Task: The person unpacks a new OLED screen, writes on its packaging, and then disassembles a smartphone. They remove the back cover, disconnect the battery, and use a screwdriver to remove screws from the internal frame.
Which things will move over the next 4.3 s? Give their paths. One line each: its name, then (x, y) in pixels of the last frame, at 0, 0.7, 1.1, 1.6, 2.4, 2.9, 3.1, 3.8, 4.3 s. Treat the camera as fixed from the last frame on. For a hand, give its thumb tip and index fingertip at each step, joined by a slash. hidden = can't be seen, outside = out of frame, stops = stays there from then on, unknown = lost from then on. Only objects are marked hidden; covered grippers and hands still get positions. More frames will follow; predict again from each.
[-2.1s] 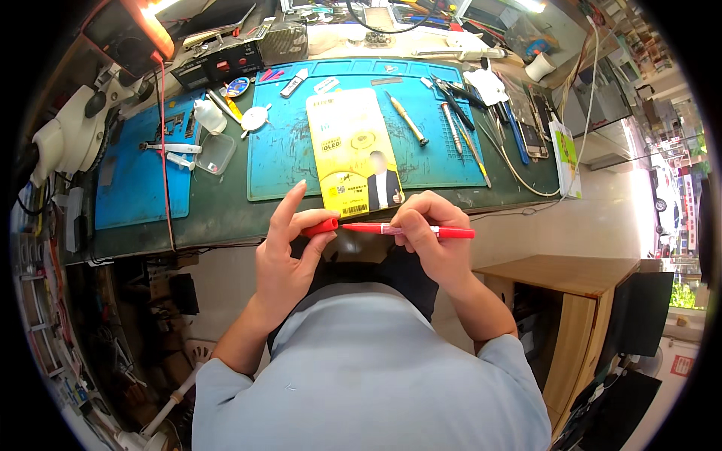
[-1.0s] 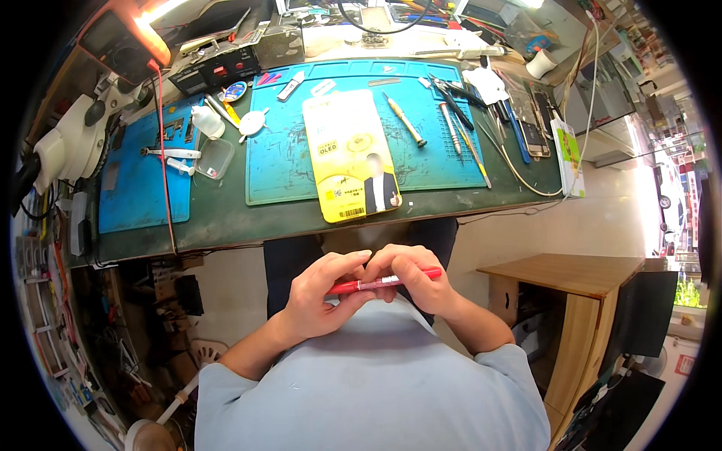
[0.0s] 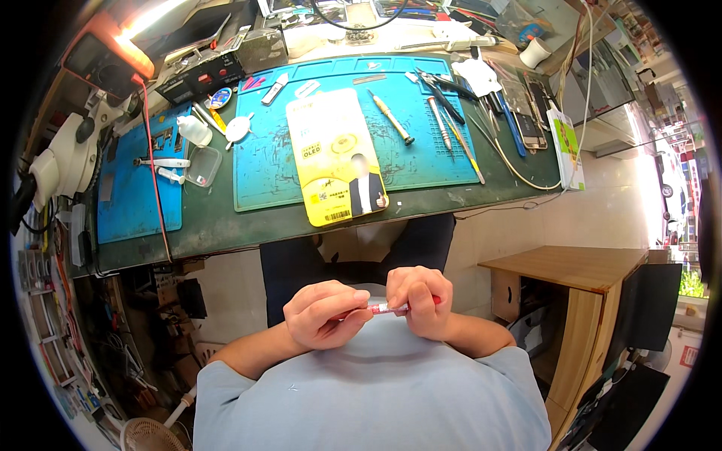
red marker pen: (389, 308) (431, 227) (410, 177) (414, 177) (413, 174) (433, 198) (410, 236) (372, 286) (371, 316)
red marker cap: (359, 311) (303, 266) (316, 241) (320, 242) (317, 242) (298, 243) (314, 244) (339, 293) hidden
left hand: (370, 310)/(361, 293) (327, 248)/(320, 230) (332, 225)/(326, 205) (336, 221)/(327, 207) (333, 220)/(325, 205) (326, 224)/(312, 213) (341, 232)/(330, 215) (362, 298)/(352, 283) (366, 310)/(356, 310)
right hand: (411, 284)/(395, 304) (441, 205)/(405, 221) (374, 161)/(376, 163) (373, 163)/(378, 171) (377, 157)/(376, 164) (407, 190)/(411, 186) (422, 218)/(382, 226) (384, 275)/(367, 282) (375, 297)/(372, 310)

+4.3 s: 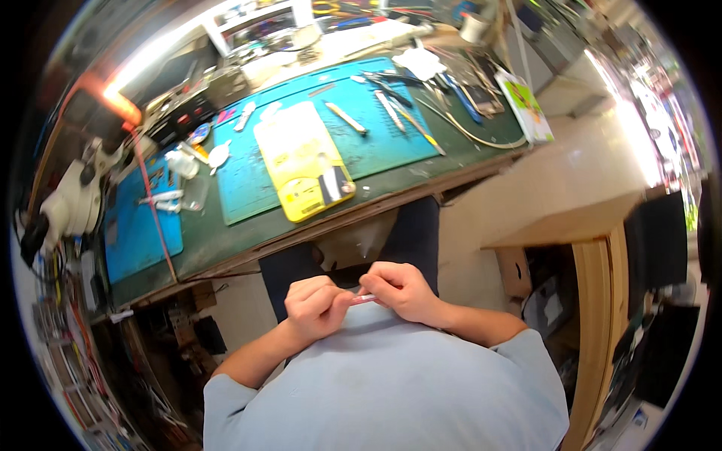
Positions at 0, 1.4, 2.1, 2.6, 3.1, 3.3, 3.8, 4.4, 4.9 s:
red marker pen: (363, 299) (627, 323) hidden hidden hidden hidden hidden hidden hidden
yellow OLED screen box: (302, 160) (300, 155) (274, 173) (257, 180) (251, 175) stops
green and white battery box: (523, 105) (523, 105) (523, 105) (525, 104) (498, 136) (384, 173) (349, 181) (368, 178) (365, 175)
gold screwdriver: (346, 118) (346, 118) (346, 118) (346, 118) (346, 118) (346, 118) (343, 118) (355, 107) (355, 107)
left hand: (356, 293)/(347, 295) (337, 191)/(267, 163) (281, 225)/(228, 187) (259, 235)/(208, 193) (250, 226)/(202, 188) (268, 230)/(204, 189) (326, 234)/(296, 189) (340, 235)/(315, 170) (339, 235)/(297, 163)
right hand: (363, 279)/(364, 295) (628, 321)/(626, 327) (563, 161)/(575, 149) (517, 132)/(536, 110) (516, 200)/(521, 138) (427, 215)/(397, 160) (366, 143)/(362, 123) (406, 207)/(387, 154) (398, 194)/(389, 142)

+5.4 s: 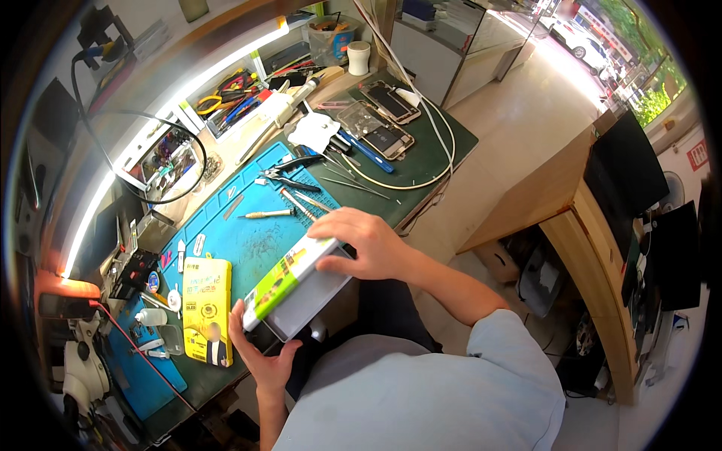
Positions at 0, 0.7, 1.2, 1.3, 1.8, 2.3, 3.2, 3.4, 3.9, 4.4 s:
green and white battery box: (298, 282) (290, 269) (281, 279) stops
clear plastic bag of small parts: (361, 120) (352, 117) (338, 102) (322, 124) (240, 237) (252, 238) (251, 241) (248, 240) stops
left hand: (304, 342)/(230, 311) (307, 324)/(237, 294) (295, 333)/(227, 305) (286, 333)/(224, 309) (255, 290)/(223, 267) (256, 292)/(227, 274) (254, 294)/(226, 276) stops
right hand: (320, 268)/(316, 236) (362, 112)/(372, 112) (353, 110)/(354, 107) (334, 131)/(330, 123) (265, 258)/(250, 245) (270, 260)/(260, 247) (270, 264)/(259, 254) stops

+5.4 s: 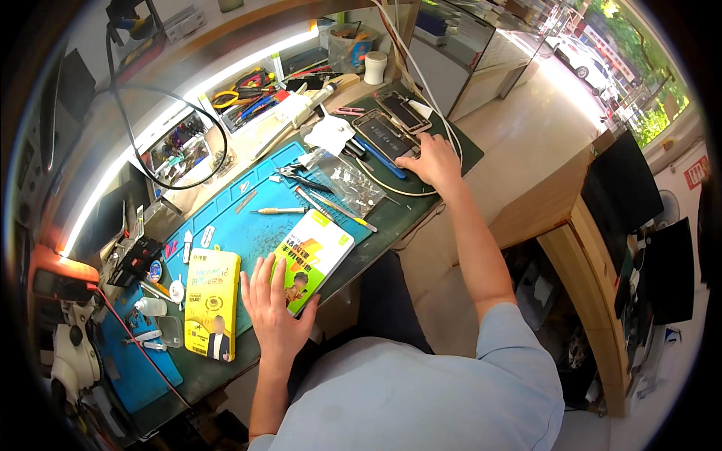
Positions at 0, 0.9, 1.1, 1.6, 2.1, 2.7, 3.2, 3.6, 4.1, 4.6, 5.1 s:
opened smartphone body with battery: (387, 138) (324, 186) (295, 234) (287, 343) (284, 345) (302, 375) (323, 382) (339, 374) (340, 372) (340, 365) (337, 372)
left hand: (315, 298)/(282, 260) (298, 302)/(249, 274) (278, 321)/(239, 292) (296, 347)/(283, 325) (297, 347)/(293, 331) (312, 375)/(308, 359) (316, 383)/(306, 360) (340, 373)/(322, 339) (340, 371)/(319, 337) (340, 367)/(316, 336) (339, 373)/(314, 342)
right hand: (399, 162)/(420, 139) (385, 189)/(366, 181) (357, 226)/(335, 219) (344, 267)/(336, 261) (365, 200)/(366, 181) (351, 352)/(336, 347) (367, 364)/(355, 359) (383, 368)/(370, 360) (383, 365)/(370, 357) (365, 360)/(368, 355) (351, 364)/(354, 358)

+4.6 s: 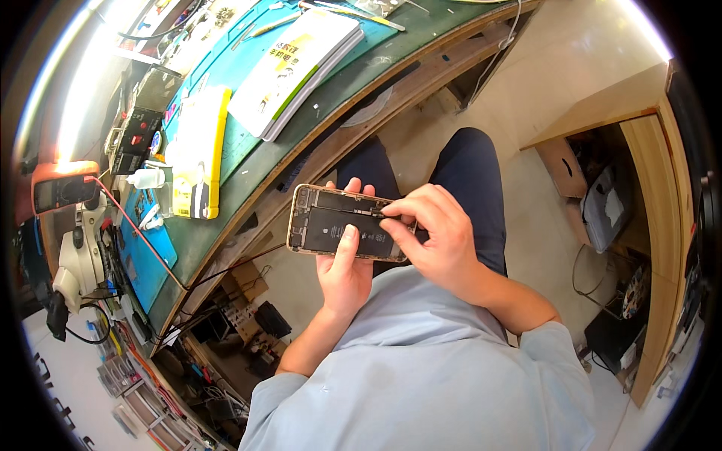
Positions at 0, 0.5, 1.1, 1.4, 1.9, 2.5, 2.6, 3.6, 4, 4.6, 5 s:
opened smartphone body with battery: (351, 224) (345, 235) (355, 240) (351, 237) (344, 233) (344, 235) (344, 237) (340, 252) (347, 250) (347, 248) (345, 242)
left hand: (352, 228)/(326, 185) (350, 237)/(321, 193) (359, 241)/(329, 197) unknown
right hand: (389, 222)/(393, 212) (371, 227)/(374, 218) (371, 225)/(378, 217) (375, 223)/(384, 218) (369, 230)/(369, 219) (361, 236)/(360, 221) (362, 236)/(361, 223) (353, 254)/(357, 250) (357, 253)/(360, 247) (361, 258)/(359, 250) (359, 251)/(358, 244)

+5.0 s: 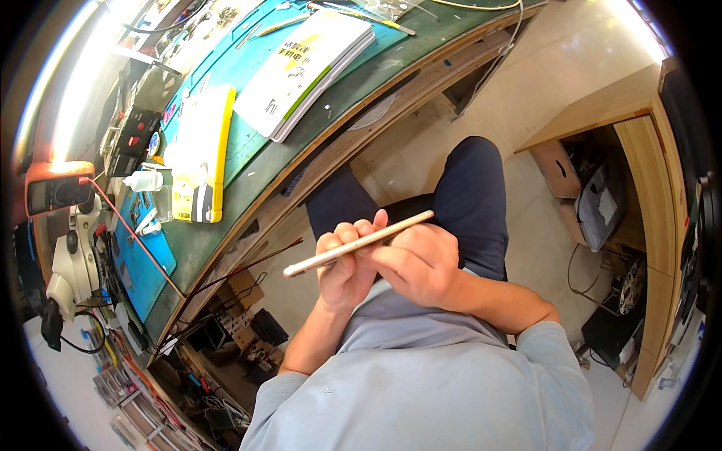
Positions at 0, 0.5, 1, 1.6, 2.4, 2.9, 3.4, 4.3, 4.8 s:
yellow OLED screen box: (202, 153) (202, 153) (202, 153) (202, 153) (212, 142) (153, 290) (141, 278) (123, 279) (123, 279)
opened smartphone body with battery: (359, 244) (359, 228) (355, 223) (358, 225) (441, 166) (421, 171) (405, 174) (421, 34) (304, 197)
left hand: (347, 266)/(336, 243) (340, 243)/(346, 197) (343, 240)/(346, 194) (335, 236)/(348, 204) (244, 170)/(193, 137) (182, 318)/(134, 292) (159, 285)/(128, 283) (151, 223)/(121, 217) (257, 227)/(262, 196)
right hand: (371, 253)/(372, 245) (371, 224)/(378, 213) (369, 221)/(370, 208) (378, 214)/(387, 206) (478, 171)/(462, 161) (458, 174)/(443, 166) (457, 173)/(438, 158) (472, 21)/(449, 16) (335, 158)/(315, 144)

